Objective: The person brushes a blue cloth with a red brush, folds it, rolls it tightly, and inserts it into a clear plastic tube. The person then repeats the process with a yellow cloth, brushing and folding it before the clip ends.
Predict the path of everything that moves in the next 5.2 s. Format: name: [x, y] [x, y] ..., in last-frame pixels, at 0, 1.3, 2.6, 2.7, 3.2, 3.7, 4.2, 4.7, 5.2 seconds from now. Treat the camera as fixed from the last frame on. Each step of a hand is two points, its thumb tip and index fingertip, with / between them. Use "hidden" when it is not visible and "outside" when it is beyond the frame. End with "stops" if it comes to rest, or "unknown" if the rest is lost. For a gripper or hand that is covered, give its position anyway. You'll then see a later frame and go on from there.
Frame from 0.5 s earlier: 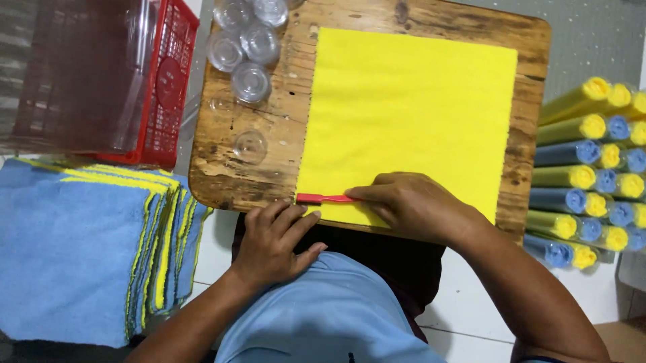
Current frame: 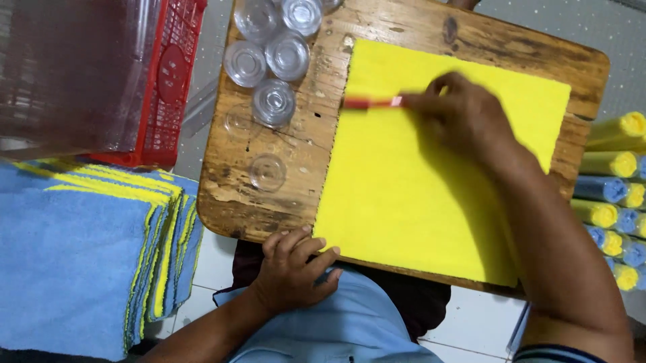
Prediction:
red brush with black bristles: [389, 102] [423, 100] [421, 215] [428, 174] [442, 152] [460, 118] [448, 225] [501, 71] [449, 245]
left hand: [339, 270]/[335, 249] [368, 289]/[368, 257] [389, 288]/[396, 255] [389, 288]/[396, 256] [396, 292]/[404, 258] [401, 291]/[413, 261] [409, 297]/[422, 261] [415, 295]/[428, 265] [423, 296]/[435, 261]
right hand: [416, 106]/[404, 104] [454, 113]/[440, 107] [456, 211]/[436, 207] [462, 172]/[445, 169] [481, 155]/[467, 148] [491, 128]/[482, 125] [488, 223]/[470, 214] [530, 85]/[524, 79] [491, 250]/[469, 238]

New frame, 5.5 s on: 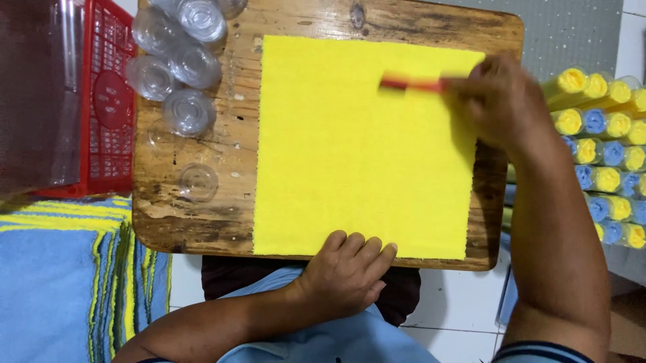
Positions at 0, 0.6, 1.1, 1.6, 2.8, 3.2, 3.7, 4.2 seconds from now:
red brush with black bristles: [426, 86] [424, 223] [449, 30] [434, 198] [487, 51] [462, 217] [505, 49] [465, 273]
left hand: [381, 277]/[391, 245] [392, 283]/[402, 244] [397, 283]/[405, 247] [408, 280]/[418, 245] [424, 282]/[431, 244] [431, 281]/[440, 237] [424, 272]/[441, 239] [299, 269]/[298, 247]
right hand: [454, 92]/[449, 89] [460, 224]/[442, 217] [477, 47]/[472, 38] [467, 199]/[453, 194] [511, 65]/[512, 54] [500, 218]/[481, 210] [527, 66]/[526, 55] [457, 262]/[454, 241]

